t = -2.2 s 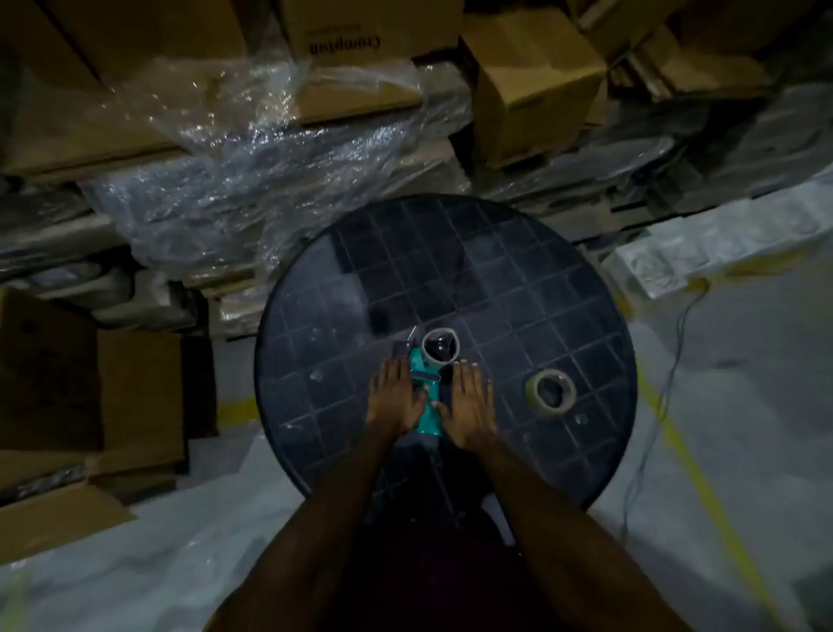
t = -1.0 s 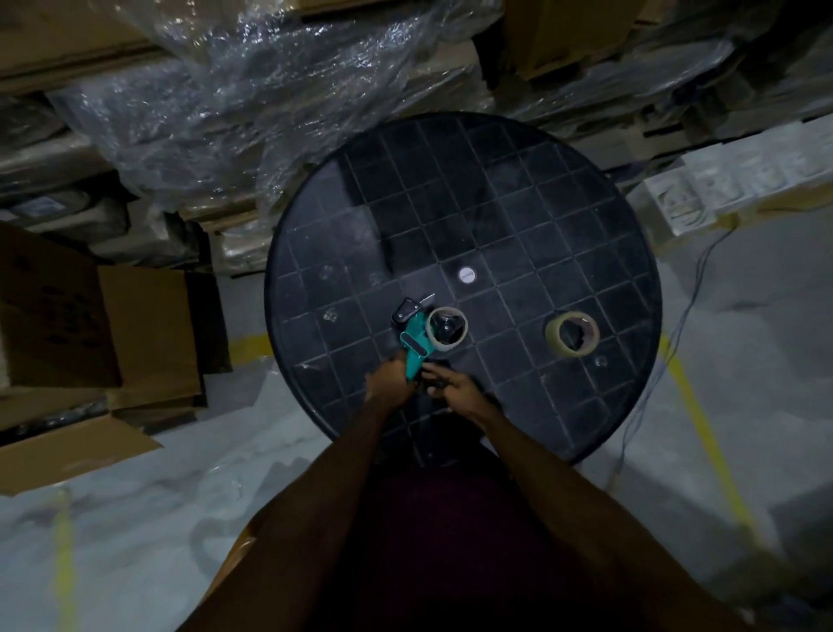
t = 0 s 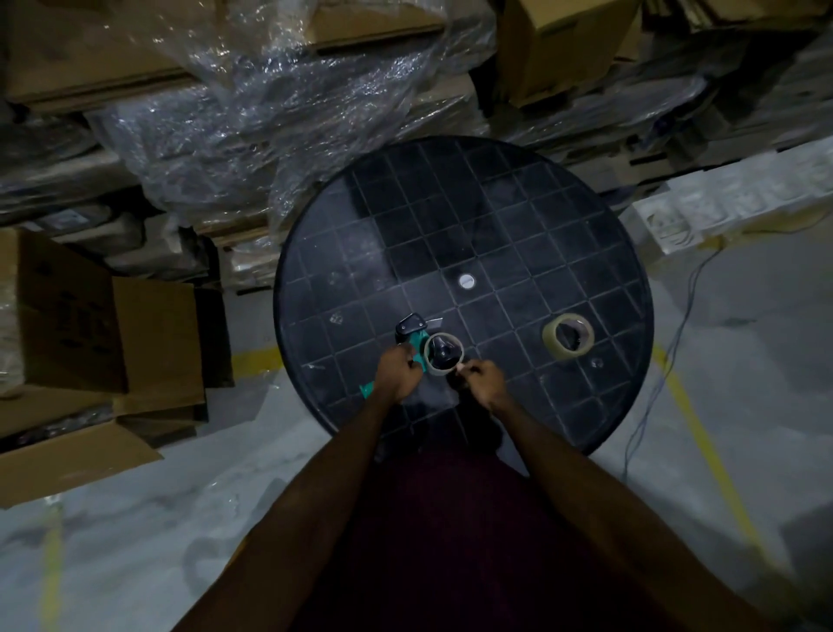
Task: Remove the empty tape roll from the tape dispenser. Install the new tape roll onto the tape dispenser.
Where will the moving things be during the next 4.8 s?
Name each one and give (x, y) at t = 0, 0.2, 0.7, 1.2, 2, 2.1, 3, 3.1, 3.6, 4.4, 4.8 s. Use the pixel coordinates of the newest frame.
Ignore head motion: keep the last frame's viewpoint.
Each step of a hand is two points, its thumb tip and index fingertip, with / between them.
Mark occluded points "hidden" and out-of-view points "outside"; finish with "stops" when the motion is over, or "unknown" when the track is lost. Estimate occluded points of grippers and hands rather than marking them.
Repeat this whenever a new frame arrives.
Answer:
teal tape dispenser: (411, 349) (413, 346) (413, 343) (412, 344) (412, 344) (412, 343) (414, 345) (415, 347) (420, 367) (403, 360) (402, 356)
empty cardboard tape roll: (442, 352) (443, 353) (444, 350) (444, 350) (444, 350) (444, 351) (451, 359) (451, 353) (446, 334) (371, 331) (357, 319)
left hand: (415, 365)/(413, 366) (421, 360)/(421, 361) (440, 349)/(433, 354) (439, 347)/(432, 361) (441, 346)/(432, 357) (442, 346)/(432, 358) (440, 353)/(437, 358) (442, 350)/(438, 350) (437, 347)/(429, 328) (367, 345)/(367, 352) (355, 325)/(353, 336)
right hand: (460, 371)/(458, 379) (469, 361)/(469, 367) (455, 352)/(455, 352) (451, 351)/(455, 357) (451, 356)/(451, 359) (452, 357)/(453, 362) (458, 355)/(464, 354) (461, 351)/(465, 347) (461, 347)/(466, 327) (418, 362)/(414, 359) (401, 363)/(411, 357)

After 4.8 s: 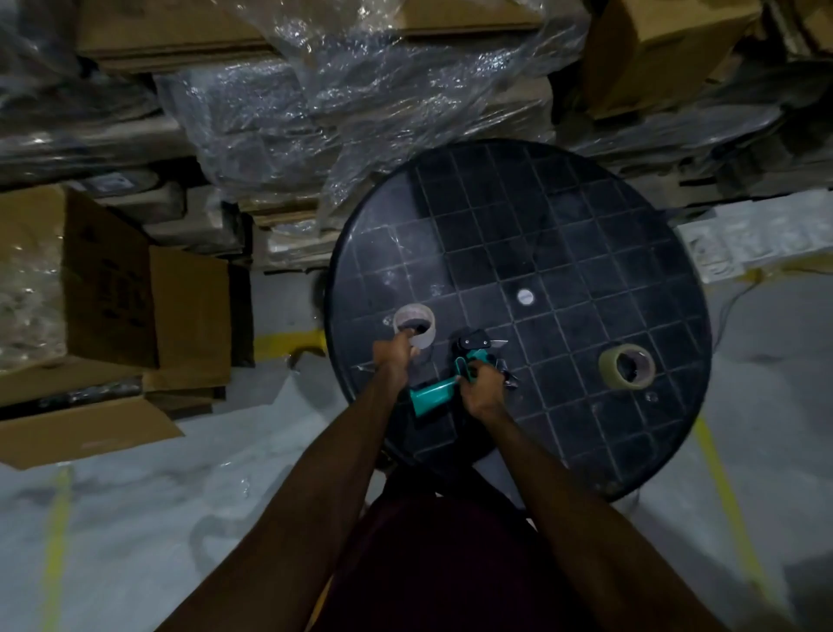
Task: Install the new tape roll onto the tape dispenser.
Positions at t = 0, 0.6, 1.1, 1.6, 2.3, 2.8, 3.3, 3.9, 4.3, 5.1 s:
teal tape dispenser: (462, 371) (463, 371) (481, 379) (509, 372) (505, 355) (515, 354) (519, 361) (518, 363) (514, 361) (509, 358)
empty cardboard tape roll: (414, 326) (411, 299) stops
full yellowish tape roll: (626, 367) (626, 367) (626, 367) (626, 367) (626, 367) (626, 367) (628, 365) (605, 380) (573, 363) (529, 360)
left hand: (415, 333)/(408, 343) (435, 371)/(436, 377) (479, 410)/(474, 406) (510, 406)/(504, 396) (497, 374)/(485, 365) (503, 369)/(497, 357) (558, 387)/(552, 386) (543, 398)/(542, 388) (529, 389)/(527, 385) (525, 371)/(521, 371)
right hand: (460, 378)/(468, 372) (461, 379)/(467, 370) (492, 396)/(482, 383) (524, 403)/(517, 377) (520, 386)/(515, 363) (574, 390)/(570, 373) (615, 392)/(619, 385) (603, 408)/(602, 386) (593, 411)/(576, 381) (566, 367)/(561, 364)

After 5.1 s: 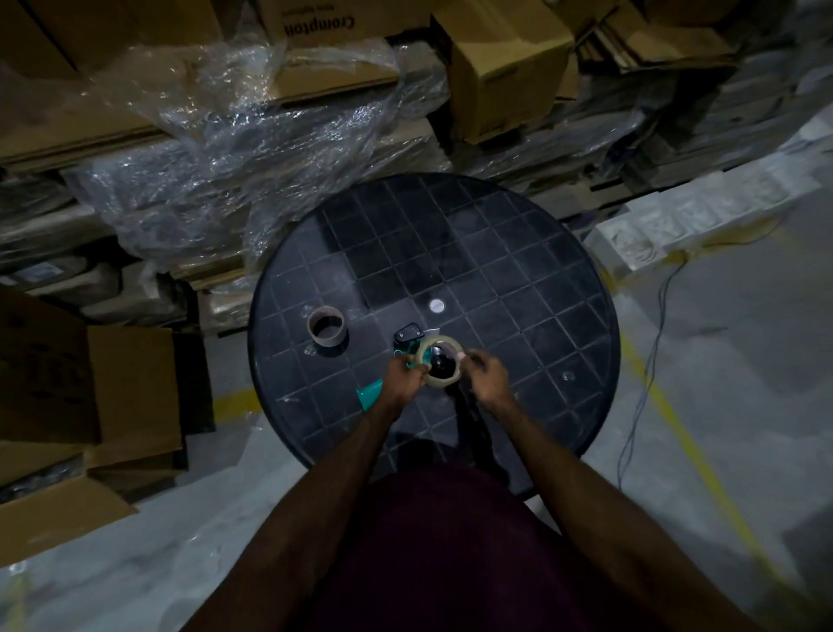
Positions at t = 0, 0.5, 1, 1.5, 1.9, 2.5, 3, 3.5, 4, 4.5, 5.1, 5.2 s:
left hand: (429, 370)/(427, 370) (423, 366)/(422, 357) (426, 348)/(422, 362) (422, 354)/(418, 366) (426, 353)/(423, 366) (424, 354)/(422, 363) (427, 351)/(425, 357) (425, 358)/(423, 364) stops

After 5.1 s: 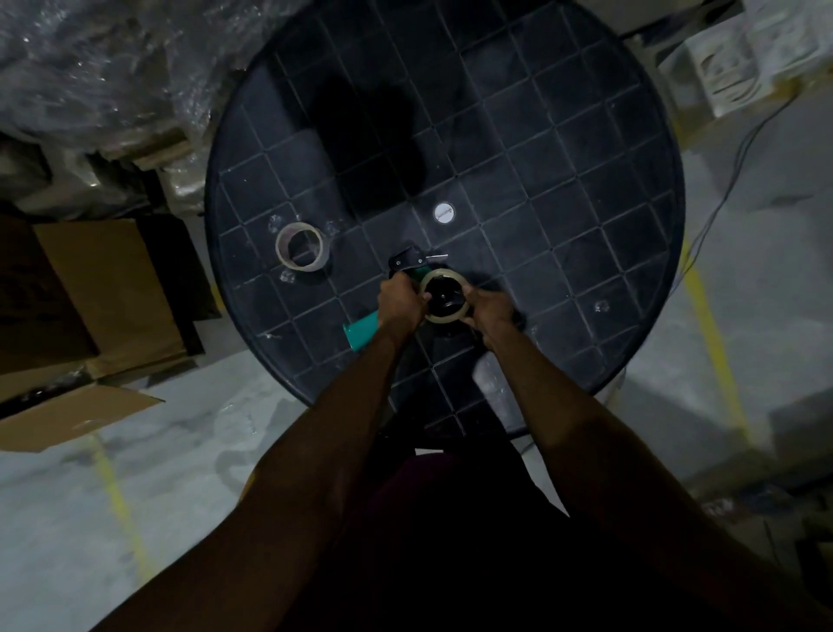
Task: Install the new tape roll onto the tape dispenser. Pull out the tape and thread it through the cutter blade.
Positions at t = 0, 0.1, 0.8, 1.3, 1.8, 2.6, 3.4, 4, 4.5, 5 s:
teal tape dispenser: (402, 292) (403, 292) (405, 296) (417, 328) (437, 345) (456, 338) (430, 334) (437, 337) (436, 339) (423, 356)
full yellowish tape roll: (445, 296) (445, 296) (444, 300) (450, 303) (465, 313) (479, 313) (441, 285) (450, 290) (444, 292) (428, 328)
left hand: (428, 296)/(416, 290) (429, 297)/(418, 294) (407, 328)/(372, 310) (433, 358)/(421, 347) (434, 377)/(438, 379) (408, 332)/(415, 334) (416, 305)/(404, 301) (415, 304)/(413, 296) (412, 307)/(409, 309) (411, 337)/(398, 335)
right hand: (463, 289)/(459, 296) (464, 288)/(459, 293) (465, 315)/(463, 322) (429, 342)/(450, 308) (431, 338)/(458, 311) (452, 352)/(485, 304) (424, 351)/(442, 295) (432, 351)/(444, 304) (418, 357)/(450, 286) (412, 368)/(434, 337)

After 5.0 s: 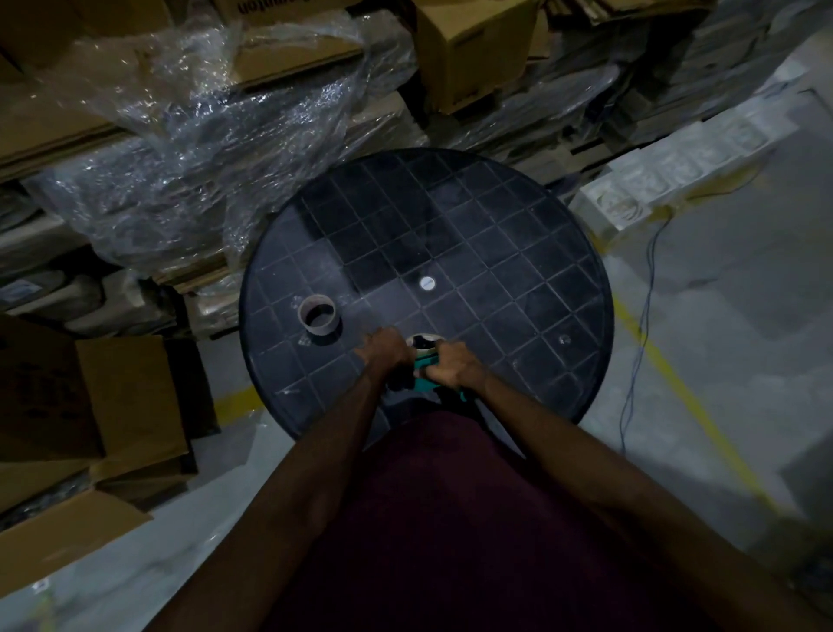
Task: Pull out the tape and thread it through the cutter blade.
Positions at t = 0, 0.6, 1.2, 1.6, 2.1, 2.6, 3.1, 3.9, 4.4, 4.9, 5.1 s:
teal tape dispenser: (424, 370) (422, 377) (426, 355) (448, 352) (448, 358) (449, 357) (446, 356) (440, 359) (434, 333) (441, 309) (433, 301)
full yellowish tape roll: (426, 345) (426, 353) (434, 325) (460, 330) (460, 338) (460, 340) (454, 341) hidden hidden hidden hidden
left hand: (413, 356)/(402, 360) (407, 363)/(400, 368) (410, 343)/(405, 342) (425, 341)/(423, 337) (427, 351)/(416, 355) (426, 352)/(420, 354) (411, 341)/(405, 344) (394, 313)/(387, 328) (404, 327)/(406, 352) (449, 325)/(454, 337) (448, 328)/(455, 325)
right hand: (416, 377)/(431, 357) (424, 383)/(429, 377) (434, 363)/(447, 336) (451, 360)/(469, 340) (449, 362)/(457, 352) (444, 359)/(463, 351) (442, 353)/(453, 356) (436, 355)/(443, 361) (437, 328)/(430, 346) (443, 307)/(441, 310) (443, 305)/(436, 309)

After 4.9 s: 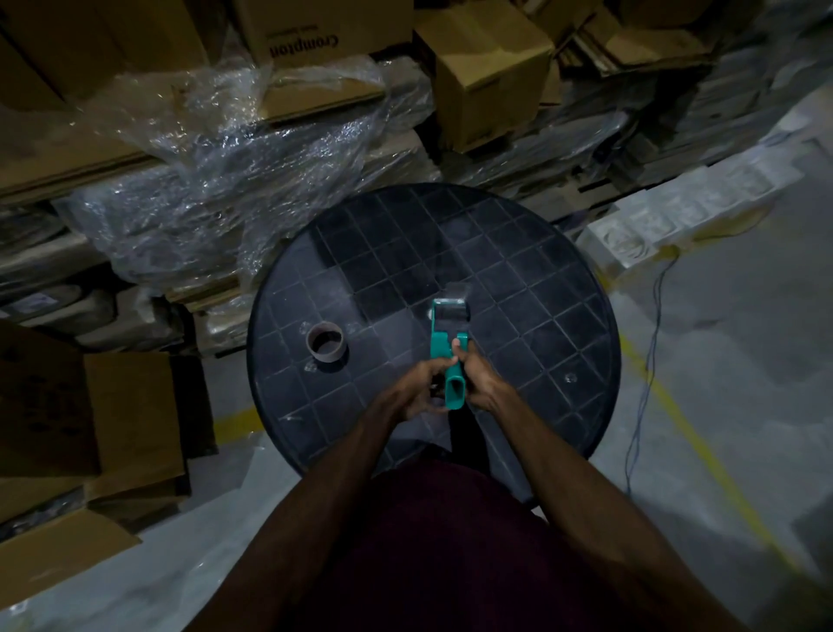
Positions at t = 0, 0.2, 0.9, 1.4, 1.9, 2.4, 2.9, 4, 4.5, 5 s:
teal tape dispenser: (449, 344) (442, 336) (445, 324) (484, 364) (480, 393) (495, 370) (494, 377) (494, 378) (487, 364) (437, 344)
full yellowish tape roll: hidden hidden (421, 286) (484, 323) (489, 366) (506, 345) (511, 354) (513, 354) (498, 331) (407, 347)
left hand: (457, 361)/(461, 372) (456, 364)/(462, 361) (442, 381)/(444, 364) (456, 396)/(457, 392) (453, 411)/(448, 406) (478, 386)/(471, 378) (477, 392)/(471, 382) (475, 389)/(463, 380) (476, 363)/(479, 367) (457, 355)/(453, 356)
right hand: (451, 343)/(448, 345) (451, 341)/(444, 344) (534, 344)/(485, 377) (531, 367)/(524, 366) (534, 376)/(535, 380) (543, 357)/(539, 357) (542, 360)/(544, 351) (526, 385)/(534, 353) (522, 384)/(533, 355) (516, 402)/(524, 378)

